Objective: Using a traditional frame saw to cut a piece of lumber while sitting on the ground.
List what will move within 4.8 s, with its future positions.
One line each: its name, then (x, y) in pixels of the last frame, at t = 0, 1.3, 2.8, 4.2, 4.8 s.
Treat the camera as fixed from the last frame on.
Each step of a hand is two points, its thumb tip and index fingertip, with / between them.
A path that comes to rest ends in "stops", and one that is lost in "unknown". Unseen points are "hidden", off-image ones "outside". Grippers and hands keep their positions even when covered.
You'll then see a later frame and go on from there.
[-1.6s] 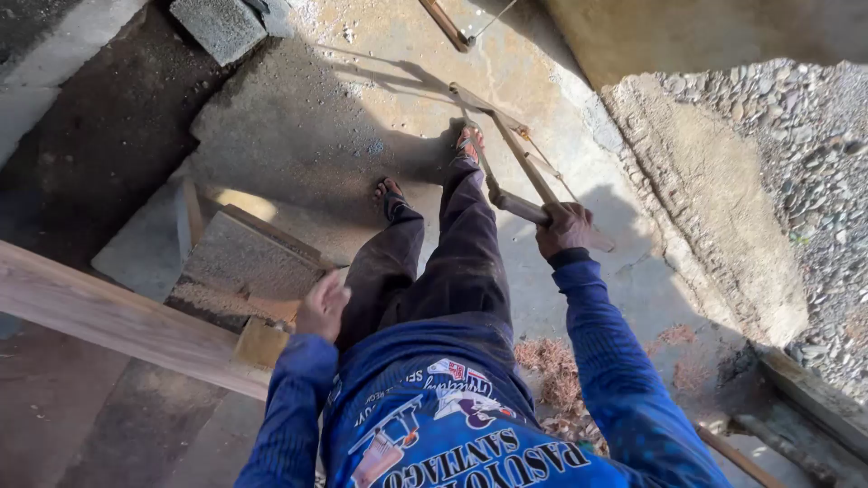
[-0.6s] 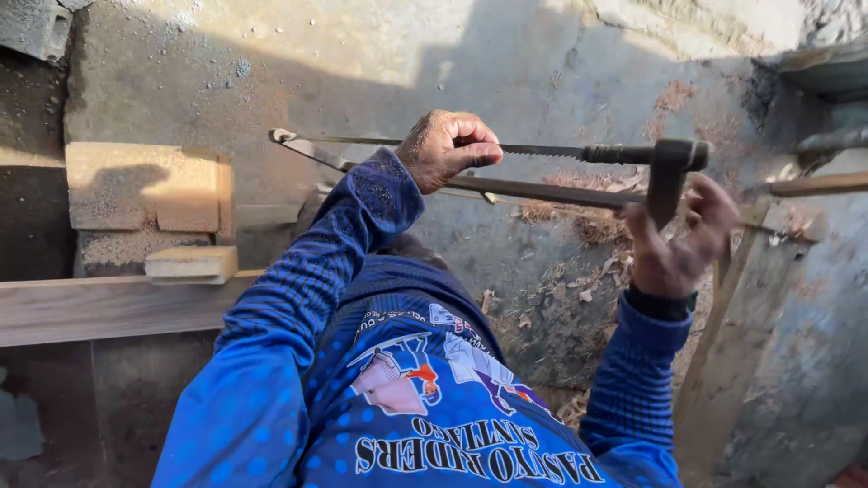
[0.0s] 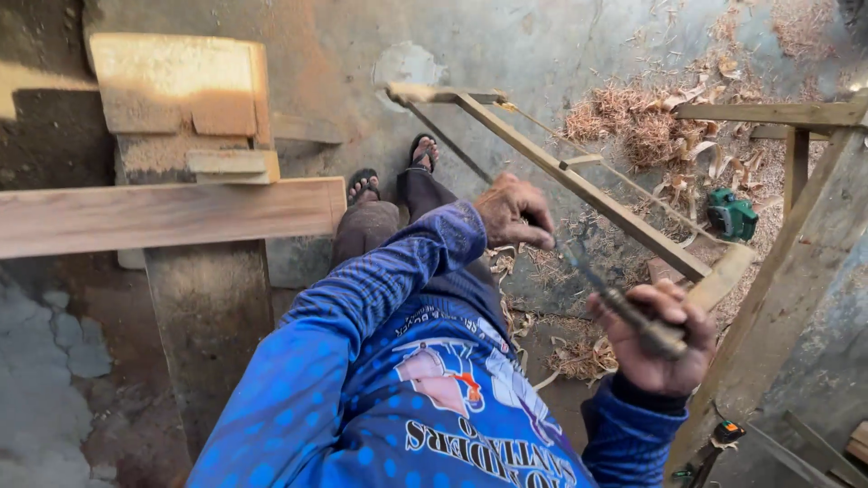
wooden frame saw: (563, 176) (491, 298) (335, 358) (332, 278) (350, 289)
long wooden plank: (129, 218) (129, 218) (92, 210) (68, 235) (125, 225)
left hand: (549, 247)/(544, 237) (304, 378)/(291, 373) (60, 201)/(56, 210) (233, 282)/(184, 233) (293, 256)/(288, 199)
right hand: (700, 312)/(683, 304) (508, 413)/(494, 423) (302, 413)/(297, 409) (313, 360)/(304, 368) (317, 376)/(312, 381)

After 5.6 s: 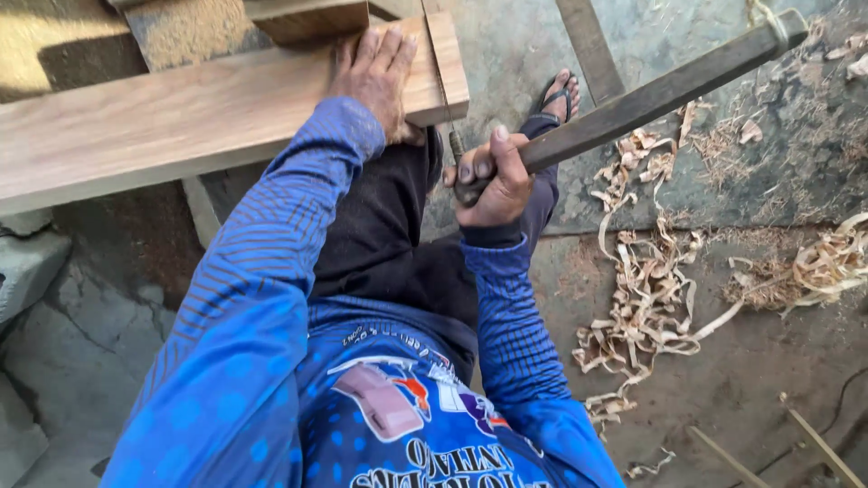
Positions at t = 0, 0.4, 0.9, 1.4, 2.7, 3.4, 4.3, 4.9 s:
wooden frame saw: (594, 61) (609, 120) outside (600, 83) (591, 60) (594, 62) (602, 72) (588, 31)
long wooden plank: (183, 122) (191, 118) (183, 102) (187, 123) (208, 114) (209, 115) (214, 113) (216, 119)
left hand: (421, 145)/(409, 37) (413, 145)/(408, 41) (415, 128)/(410, 25) (411, 125)/(399, 39) (412, 130)/(399, 40) (421, 140)/(398, 27) stops
right hand: (504, 140)/(497, 165) (550, 317)/(542, 335) (507, 104)/(501, 128) (492, 200)/(516, 209) (482, 151)/(504, 157) (482, 152)/(505, 157) (501, 199)/(522, 210) (484, 133)/(505, 141)

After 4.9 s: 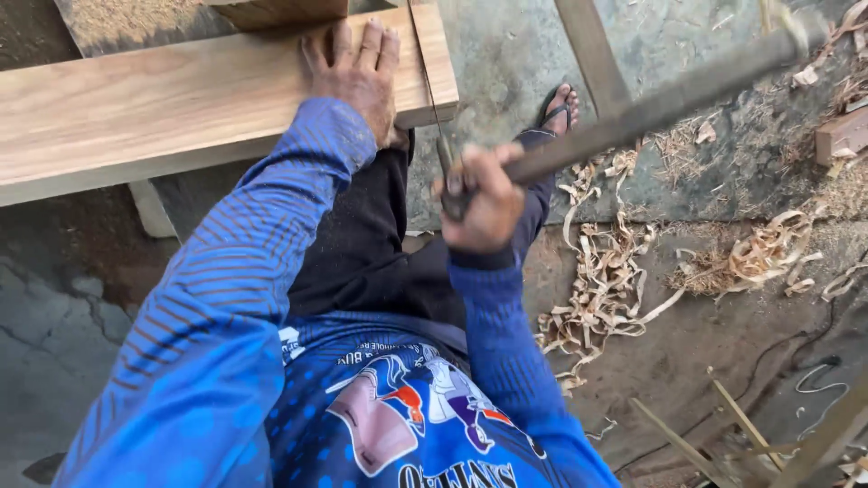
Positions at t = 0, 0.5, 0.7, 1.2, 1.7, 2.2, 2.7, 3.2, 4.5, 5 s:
wooden frame saw: (591, 57) (584, 18) (591, 41) (604, 74) (604, 127) (596, 64) outside outside outside outside
long wooden plank: (170, 111) (172, 108) (173, 101) (173, 93) (171, 96) (152, 115) (101, 101) (8, 50) (104, 35) (91, 63)
left hand: (404, 138)/(390, 29) (396, 137)/(389, 24) (404, 145)/(389, 26) (397, 140)/(395, 21) (392, 146)/(392, 28) (386, 147)/(381, 46) (233, 143)/(230, 56) (210, 99)/(221, 18) (209, 77)/(166, 15) (206, 91)/(162, 17)
right hand: (477, 151)/(498, 160) (472, 102)/(491, 114) (472, 124)/(489, 137) (493, 217)/(497, 237) (504, 292)/(521, 294) (471, 132)/(489, 144) (486, 110)/(503, 127) outside/(506, 25) outside outside

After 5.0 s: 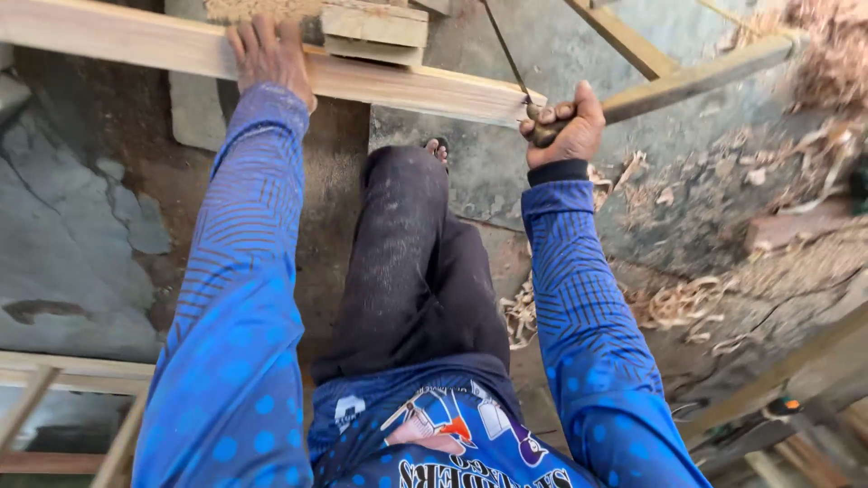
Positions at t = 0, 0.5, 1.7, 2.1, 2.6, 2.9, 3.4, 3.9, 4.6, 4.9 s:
wooden frame saw: (617, 34) (611, 54) (609, 108) (604, 86) (596, 67) (594, 86) (572, 93) (581, 114) (590, 119) (576, 79)
long wooden plank: (224, 52) (217, 63) (202, 70) (191, 61) (188, 69) (192, 83) (185, 65) (205, 63) (226, 52) (215, 63)
left hand: (293, 86)/(279, 31) (281, 92)/(284, 27) (260, 93)/(263, 77) (266, 94)/(267, 76) (307, 96)/(308, 64) (304, 96)/(318, 71) (274, 121)/(283, 60) (292, 121)/(302, 59) (288, 118)/(305, 56) (288, 123)/(305, 64)
right hand: (591, 78)/(575, 109) (594, 81)/(572, 111) (549, 164)/(528, 181) (544, 168)/(528, 181) (561, 156)/(535, 172) (543, 149)/(533, 170) (504, 150)/(495, 168) (496, 208)/(499, 227) (504, 225)/(509, 245) (505, 141)/(500, 155)

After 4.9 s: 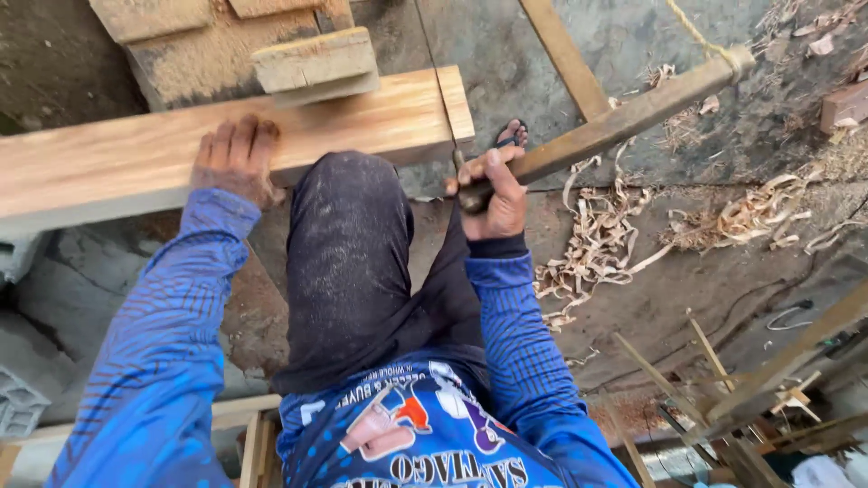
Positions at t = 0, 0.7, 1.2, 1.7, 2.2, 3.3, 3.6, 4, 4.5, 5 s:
wooden frame saw: (563, 54) (592, 90) (593, 121) (563, 75) (558, 29) (593, 104) (564, 53) (569, 56) (580, 95) (569, 56)
long wooden plank: (183, 156) (199, 130) (193, 137) (195, 157) (205, 138) (202, 139) (190, 151) (191, 152) (202, 146) (206, 155)
right hand: (498, 147)/(497, 163) (561, 233)/(531, 257) (573, 292)/(537, 309) (549, 204)/(513, 226) (531, 138)/(499, 165) (591, 257)/(543, 278) (547, 156)/(507, 169) (547, 169)/(510, 182) (566, 250)/(533, 267) (564, 178)/(525, 191)

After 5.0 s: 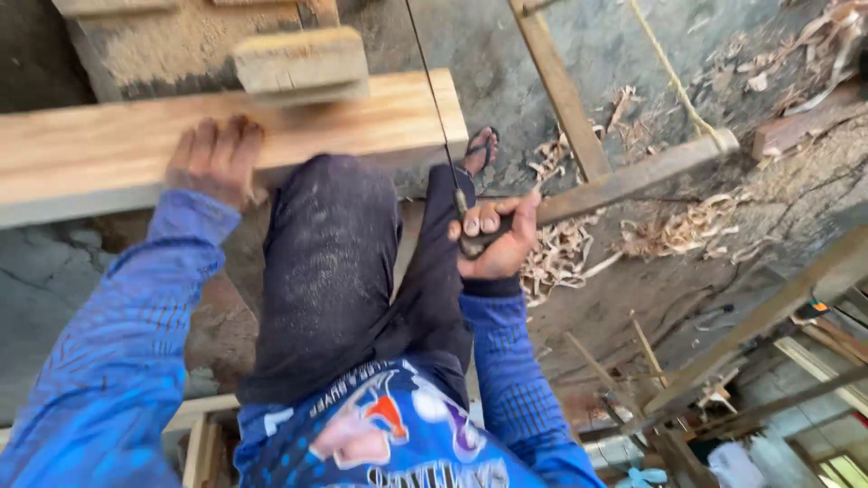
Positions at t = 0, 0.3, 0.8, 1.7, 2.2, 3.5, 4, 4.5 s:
wooden frame saw: (556, 84) (568, 94) (579, 135) (663, 153) (586, 286) (515, 300) (523, 312) (583, 308)
long wooden plank: (170, 152) (174, 143) (180, 148) (171, 154) (123, 180) (116, 129) (109, 136) (96, 92)
left hand: (255, 182)/(254, 126) (258, 171)/(253, 125) (261, 178)/(258, 113) (258, 181)/(264, 116) (242, 183)/(241, 137) (196, 156)/(194, 71) (157, 186)/(168, 75) (159, 124)/(146, 66)
right hand: (543, 199)/(507, 210) (536, 203)/(500, 217) (564, 283)/(526, 293) (614, 285)/(575, 286) (521, 371)/(516, 378) (496, 365)/(486, 377) (506, 380)/(494, 388) (531, 394)/(517, 395)

